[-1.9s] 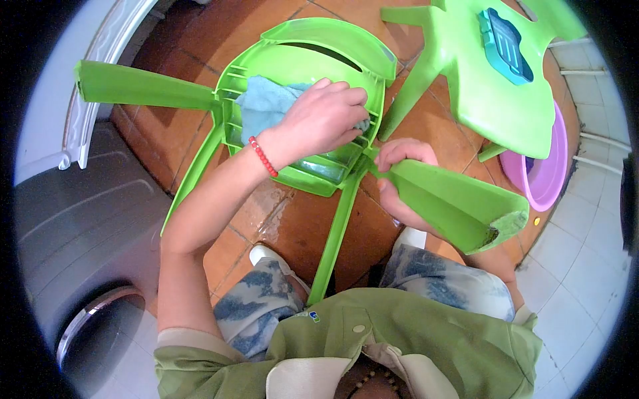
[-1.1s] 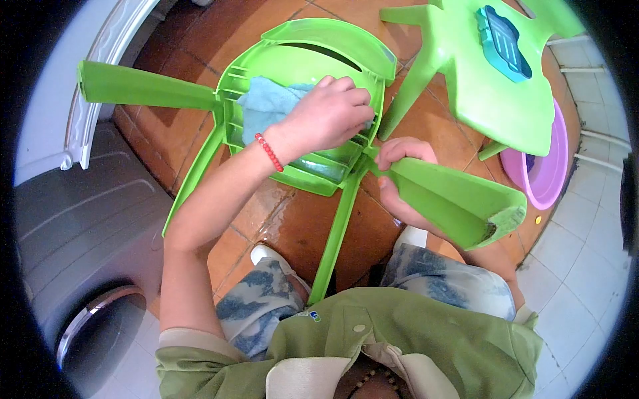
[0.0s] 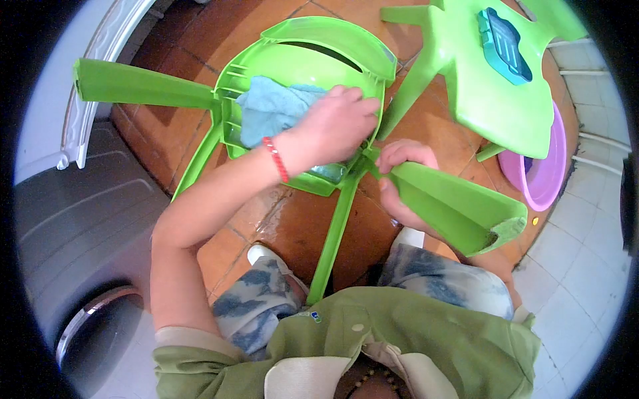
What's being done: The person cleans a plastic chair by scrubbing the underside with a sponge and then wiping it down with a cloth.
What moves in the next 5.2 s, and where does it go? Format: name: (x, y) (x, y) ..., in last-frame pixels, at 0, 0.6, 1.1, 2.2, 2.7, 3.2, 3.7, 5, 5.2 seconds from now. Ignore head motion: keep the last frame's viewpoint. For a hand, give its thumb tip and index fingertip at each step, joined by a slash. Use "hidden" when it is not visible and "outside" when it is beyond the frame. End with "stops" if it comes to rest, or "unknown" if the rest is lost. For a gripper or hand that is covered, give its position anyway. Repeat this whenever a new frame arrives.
green plastic chair: (301, 114) (287, 115) (285, 114) (283, 105) (311, 105) (301, 120) (317, 114) (324, 118) (321, 127)
light blue cloth: (280, 109) (272, 110) (271, 115) (266, 115) (291, 120) (323, 153) (322, 140) (341, 152) (340, 167)
left hand: (358, 133)/(367, 126) (348, 131)/(356, 130) (331, 136)/(347, 129) (319, 134)/(327, 127) (323, 89)/(337, 76) (336, 168)/(332, 133) (264, 344)/(331, 286) (259, 352)/(316, 287) (253, 360)/(312, 294)
right hand: (380, 182)/(388, 165) (364, 186)/(374, 170) (359, 187)/(370, 170) (359, 187)/(369, 169) (344, 215)/(354, 183) (324, 174)/(326, 121) (347, 128)/(351, 100) (365, 145)/(357, 139) (362, 147)/(355, 143)

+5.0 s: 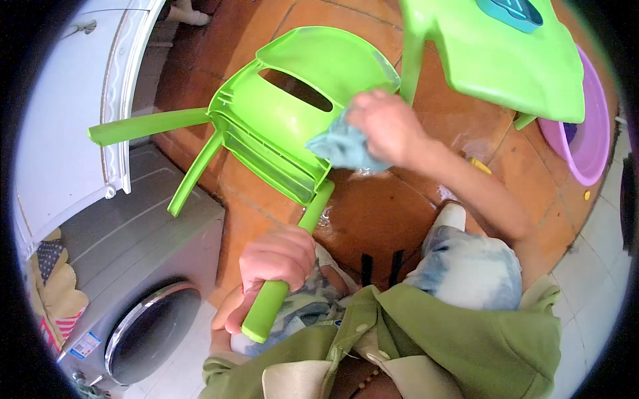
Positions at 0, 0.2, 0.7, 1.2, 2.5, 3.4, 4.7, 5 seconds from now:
green plastic chair: (282, 130) (281, 138) (277, 153) (273, 146) (260, 147) (219, 159) (220, 166) (228, 154)
light blue cloth: (346, 143) (346, 159) (367, 142) (366, 128) (345, 147) (257, 91) (326, 74) (316, 85)
left hand: (219, 334)/(292, 287) (221, 339)/(293, 292) (220, 341)/(287, 299) (215, 339)/(279, 300) (213, 340)/(271, 300) (226, 348)/(270, 299) stops
right hand: (370, 131)/(361, 126) (366, 134)/(359, 131) (382, 128)/(361, 124) (387, 131)/(365, 115) (368, 153)/(345, 149) (239, 66)/(218, 67) (307, 43)/(288, 39) (277, 70)/(263, 72)

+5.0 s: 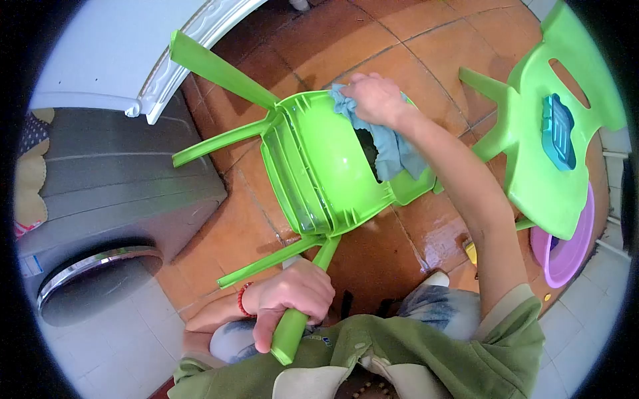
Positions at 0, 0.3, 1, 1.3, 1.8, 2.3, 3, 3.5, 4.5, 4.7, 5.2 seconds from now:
green plastic chair: (326, 163) (323, 161) (332, 162) (337, 154) (330, 153) (292, 160) (259, 169) (264, 177) (266, 182) (264, 180) (260, 181)
light blue cloth: (384, 137) (386, 135) (395, 138) (390, 138) (398, 128) (390, 133) (320, 135) (303, 115) (290, 124) (304, 125) (329, 114)
left hand: (247, 355)/(296, 313) (244, 350)/(299, 314) (249, 357)/(298, 313) (249, 353)/(300, 311) (248, 355)/(300, 310) (252, 357)/(307, 313) (309, 360)/(334, 305) (368, 345)/(372, 304) (364, 349)/(377, 310) (359, 351)/(370, 312) (343, 356)/(357, 310)
right hand: (362, 105)/(345, 98) (367, 105)/(352, 98) (386, 107)/(367, 97) (373, 109)/(349, 97) (380, 90)/(368, 84) (377, 108)/(360, 97) (328, 130)/(311, 130) (285, 139)/(277, 114) (292, 133)/(276, 109) (291, 132)/(274, 113) (289, 108)/(285, 105)

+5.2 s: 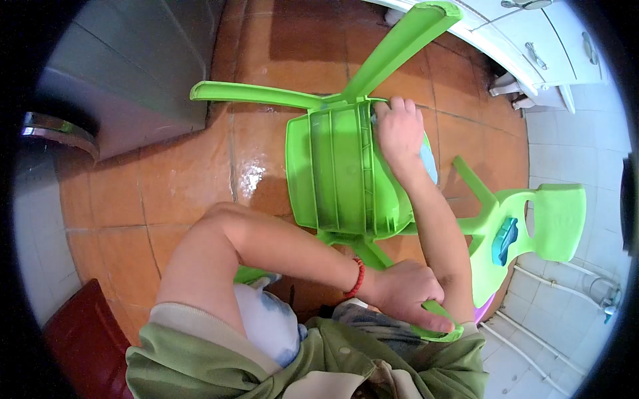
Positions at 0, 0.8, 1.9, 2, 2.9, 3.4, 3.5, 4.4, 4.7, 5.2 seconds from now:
green plastic chair: (354, 169) (361, 167) (367, 168) (369, 168) (379, 172) (368, 170) (366, 170) (357, 166) stops
light blue cloth: (414, 152) (419, 161) (416, 157) (420, 157) (422, 169) (425, 160) (425, 157) (418, 156) stops
left hand: (443, 333)/(414, 308) (439, 332)/(413, 306) (427, 338)/(409, 310) (424, 341)/(407, 312) (420, 342)/(408, 314) (421, 341)/(407, 311) (421, 340)/(408, 312) (424, 338)/(410, 309) (421, 341)/(409, 310) (426, 335)/(413, 306)
right hand: (384, 118)/(382, 112) (382, 146)/(382, 137) (382, 130)/(380, 117) (384, 132)/(381, 119) (390, 136)/(396, 116) (402, 114)/(407, 109) (401, 111)/(406, 108) (396, 130)/(396, 112) (395, 127)/(396, 113) (394, 122)/(391, 114)

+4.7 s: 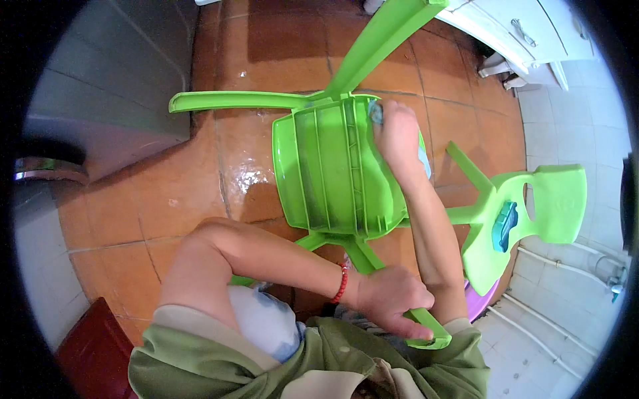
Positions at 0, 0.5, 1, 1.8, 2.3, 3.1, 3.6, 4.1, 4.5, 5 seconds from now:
light blue cloth: (407, 145) (409, 147) (408, 146) (394, 134) (408, 152) (406, 148) (399, 137) (410, 147) (401, 139) (391, 120)
right hand: (380, 120)/(380, 106) (378, 115)/(374, 107) (377, 124)/(377, 119) (375, 127)/(379, 110) (374, 116)/(377, 102) (374, 113)/(376, 106) (378, 125)/(377, 118) (379, 109)/(380, 104) (373, 126)/(376, 122) (382, 127)/(387, 114)

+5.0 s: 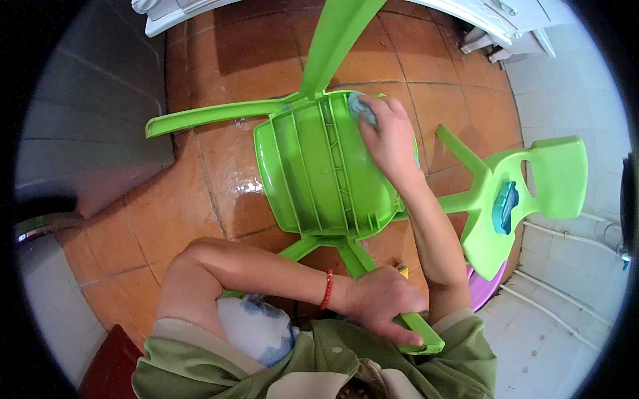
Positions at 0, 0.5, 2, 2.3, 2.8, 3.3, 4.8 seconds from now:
green plastic chair: (332, 165) (352, 168) (347, 185) (342, 159) (345, 156) (337, 158) (322, 156)
light blue cloth: (369, 115) (407, 164) (436, 117) (372, 106) (369, 103) (366, 102) (357, 98)
left hand: (412, 344)/(400, 311) (416, 340)/(405, 310) (273, 130)/(270, 133) (280, 129)/(275, 125) (281, 126)/(276, 122) (280, 125)/(272, 122) (277, 127)/(271, 125)
right hand: (360, 123)/(364, 109) (400, 147)/(401, 133) (458, 77)/(455, 68) (336, 133)/(329, 121) (318, 113)/(317, 112) (305, 113)/(306, 112) (301, 126)/(298, 122)

